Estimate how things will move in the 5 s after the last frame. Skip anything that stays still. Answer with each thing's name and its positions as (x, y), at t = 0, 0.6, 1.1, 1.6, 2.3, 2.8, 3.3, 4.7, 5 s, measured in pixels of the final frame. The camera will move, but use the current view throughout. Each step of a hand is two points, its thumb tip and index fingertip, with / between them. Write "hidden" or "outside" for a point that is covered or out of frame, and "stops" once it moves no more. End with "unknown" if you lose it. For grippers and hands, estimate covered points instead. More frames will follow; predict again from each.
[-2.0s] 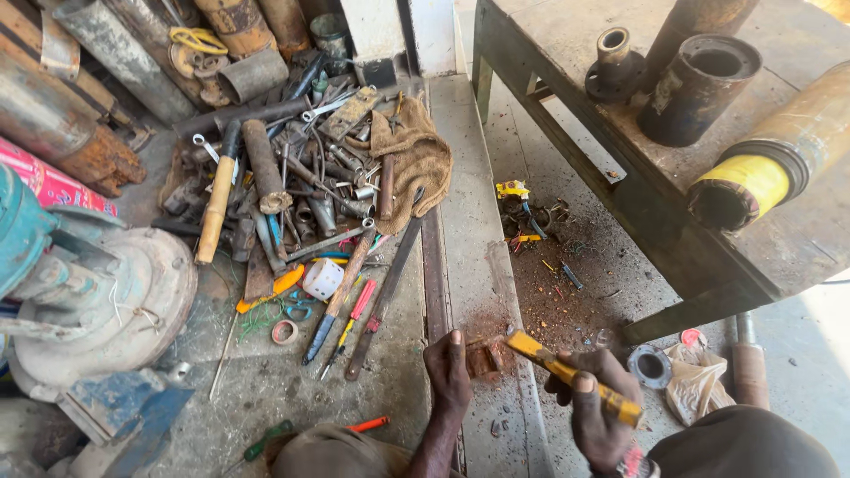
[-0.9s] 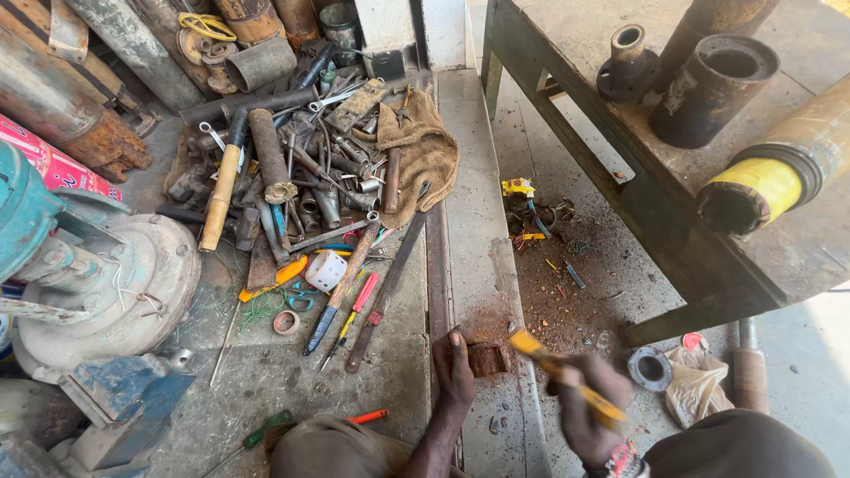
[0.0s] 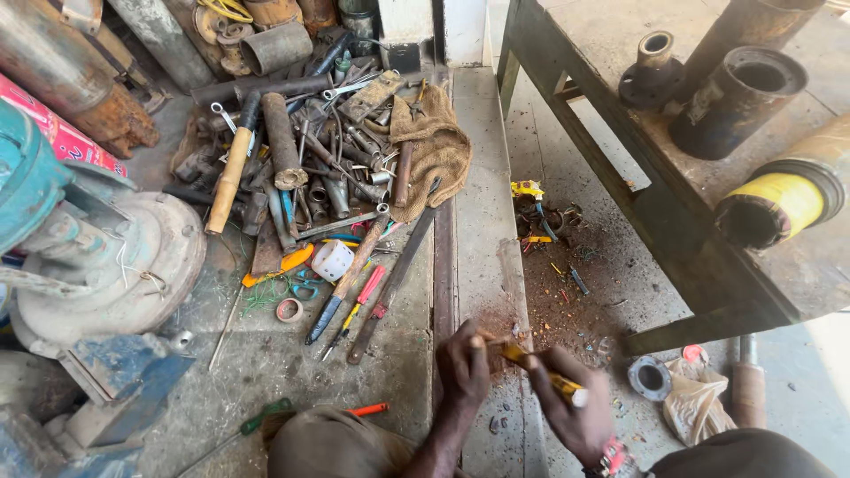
yellow metal chisel: (538, 368) (556, 388) (537, 389) (526, 379) (571, 381) (553, 380) (548, 378) (566, 370) (566, 372)
left hand: (471, 332)/(486, 344) (469, 330)/(481, 336) (481, 326)/(480, 343) (472, 327)/(480, 337) (472, 323)/(483, 341) (471, 318)/(484, 336) (466, 318)/(485, 337) (459, 320)/(474, 326) (454, 325)/(476, 326)
right hand: (538, 369)/(538, 370) (548, 380)/(549, 378) (532, 392)/(536, 389) (529, 387)/(531, 382) (550, 369)/(552, 363) (536, 369)/(541, 370) (537, 370)/(544, 372) (546, 365)/(546, 369) (547, 365)/(552, 371)

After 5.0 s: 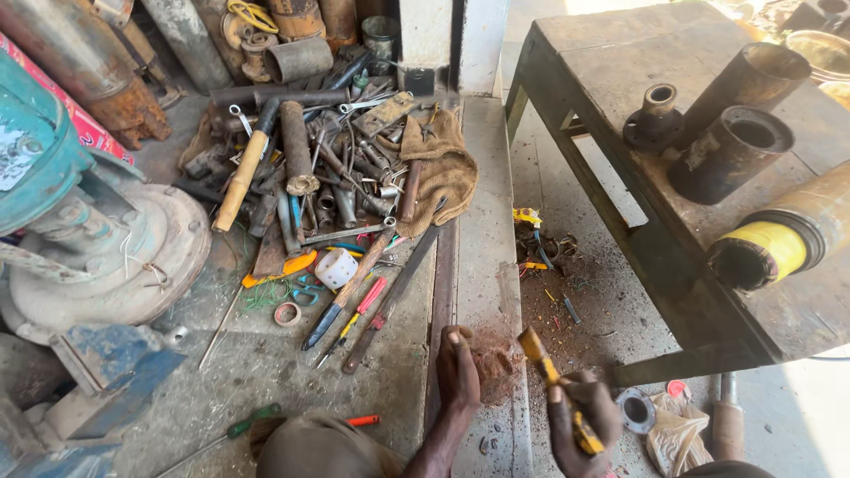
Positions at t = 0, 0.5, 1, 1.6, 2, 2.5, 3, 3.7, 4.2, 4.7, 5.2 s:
yellow metal chisel: (559, 392) (561, 387) (553, 391) (567, 403) (535, 398) (572, 375) (561, 366) (595, 369) (540, 398) (534, 405) (528, 406)
left hand: (449, 340)/(469, 342) (455, 338)/(467, 335) (453, 335)/(469, 330) (466, 342)/(477, 327) (462, 342)/(472, 329) (496, 346)/(485, 342) (480, 345)/(486, 365) (460, 329)/(463, 357) (459, 330)/(463, 365) (465, 332)/(466, 365) (471, 343)/(475, 371)
right hand: (542, 384)/(546, 390) (540, 379)/(544, 385) (537, 381)/(543, 388) (548, 389)/(555, 397) (531, 398)/(537, 405) (556, 378)/(563, 372) (548, 367)/(549, 354) (596, 371)/(596, 356) (532, 397)/(535, 396) (526, 408)/(531, 404) (524, 418)/(520, 402)

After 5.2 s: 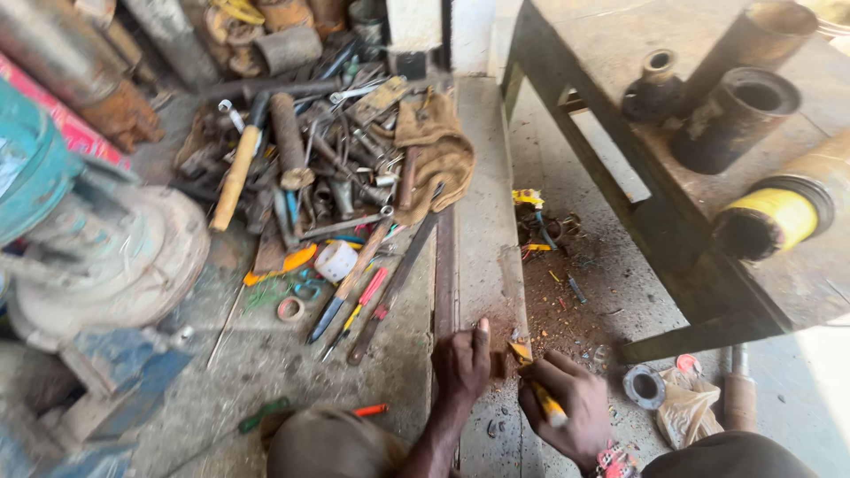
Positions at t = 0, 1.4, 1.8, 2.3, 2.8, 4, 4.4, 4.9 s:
yellow metal chisel: (537, 385) (545, 379) (570, 386) (566, 391) (553, 403) (581, 390) (560, 376) (558, 386)
left hand: (479, 325)/(484, 352) (454, 323)/(471, 345) (450, 328)/(466, 345) (460, 334)/(477, 345) (455, 328)/(473, 340) (465, 334)/(477, 342) (460, 323)/(472, 346) (453, 320)/(468, 343)
right hand: (534, 397)/(529, 382) (544, 381)/(546, 386) (566, 375)/(559, 381) (556, 377)/(548, 377) (544, 386)/(545, 393) (583, 374)/(584, 358) (556, 367)/(551, 372) (554, 377)/(556, 389)

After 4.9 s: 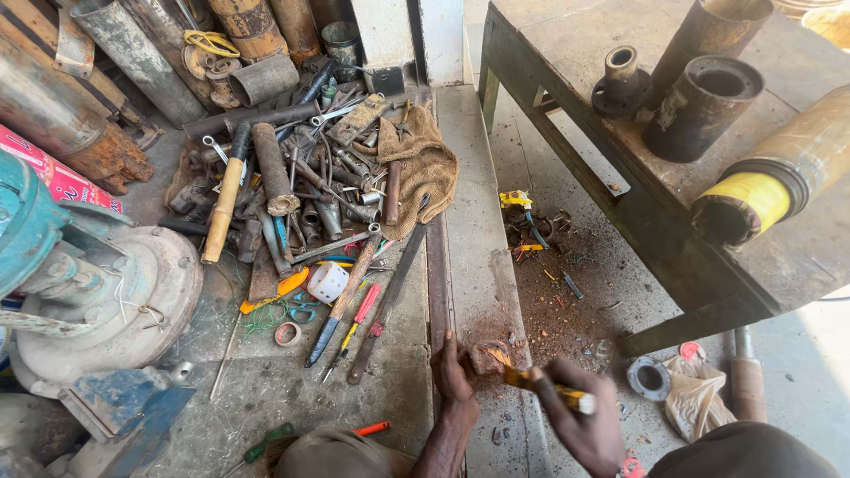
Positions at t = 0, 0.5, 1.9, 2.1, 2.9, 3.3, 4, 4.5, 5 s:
yellow metal chisel: (547, 390) (540, 390) (532, 386) (567, 389) (569, 387) (530, 384) (574, 382) (565, 391) (550, 389)
rusty round metal part: (487, 364) (488, 371) (490, 380) (495, 373) (496, 369) (493, 376) (501, 369) (506, 384) (507, 380)
left hand: (444, 332)/(460, 354) (457, 332)/(469, 359) (457, 346)/(483, 356) (457, 341)/(467, 344) (460, 336)/(476, 357) (458, 338)/(480, 366) (464, 336)/(484, 351) (478, 337)/(498, 351) (477, 339)/(486, 347)
right hand: (542, 382)/(546, 394) (536, 378)/(549, 393) (525, 382)/(527, 387) (547, 379)/(548, 371) (569, 373)/(571, 378) (521, 380)/(529, 388) (573, 374)/(575, 376) (554, 380)/(552, 386) (544, 390)/(556, 402)

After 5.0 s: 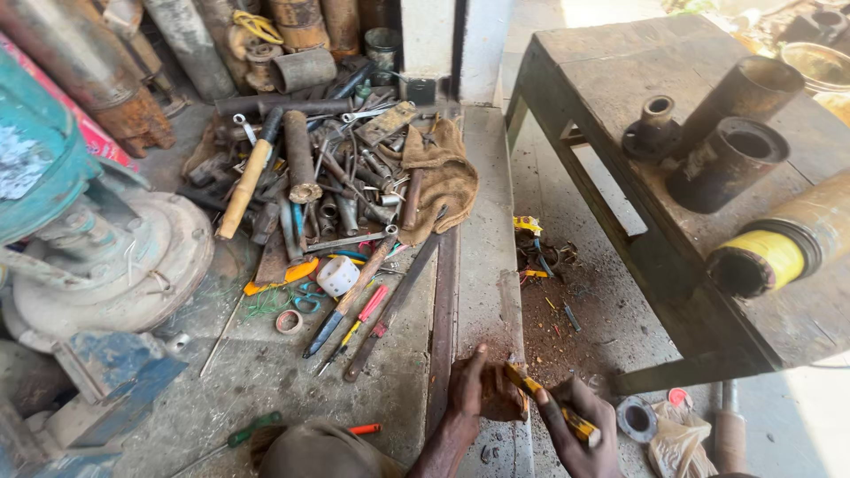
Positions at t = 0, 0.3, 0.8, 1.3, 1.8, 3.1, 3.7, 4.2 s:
yellow metal chisel: (551, 405) (555, 407) (561, 410) (585, 414) (590, 408) (574, 402) (591, 402) (569, 396)
rusty round metal part: (502, 393) (499, 382) (494, 382) (496, 377) (496, 374) (503, 389) stops
left hand: (478, 348)/(485, 357) (477, 340)/(481, 370) (494, 364)/(486, 352) (474, 339)/(471, 365) (467, 341)/(476, 358) (484, 346)/(492, 366) stops
right hand: (545, 405)/(555, 418) (549, 408)/(561, 424) (555, 409)/(556, 404) (589, 398)/(583, 402) (588, 390)/(583, 396) (563, 389)/(560, 399) (585, 384)/(579, 385) (554, 385)/(557, 396)

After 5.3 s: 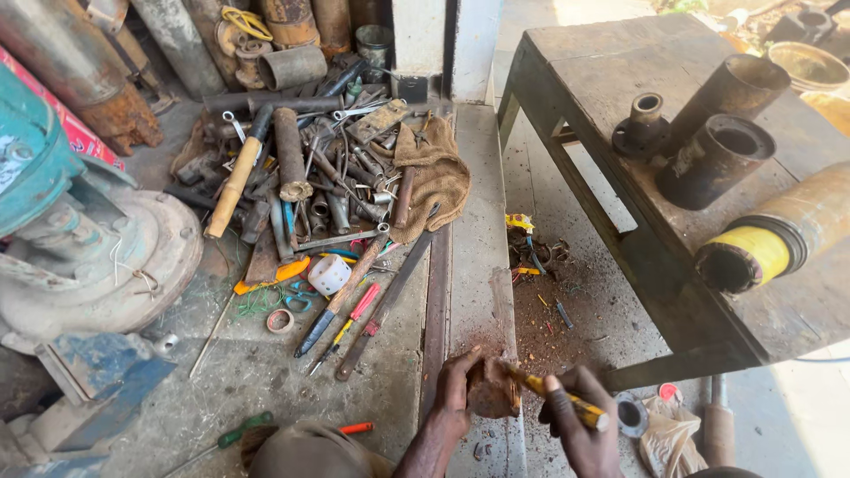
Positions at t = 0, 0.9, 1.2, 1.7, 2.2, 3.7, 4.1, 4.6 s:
yellow metal chisel: (555, 396) (574, 359) (573, 367) (626, 394) (601, 394) (580, 415) (577, 412) (568, 406)
rusty round metal part: (493, 389) (487, 364) (490, 363) (488, 372) (487, 385) (489, 374) stops
left hand: (474, 342)/(489, 355) (494, 363)/(481, 346) (492, 374)/(478, 347) (483, 381)/(492, 340) (477, 398)/(496, 357) (490, 385)/(498, 354) stops
right hand: (549, 380)/(549, 392) (581, 359)/(566, 347) (606, 373)/(568, 353) (627, 398)/(616, 373) (597, 386)/(586, 371) (555, 403)/(550, 384) (555, 406)/(550, 393) (550, 406)/(545, 400)

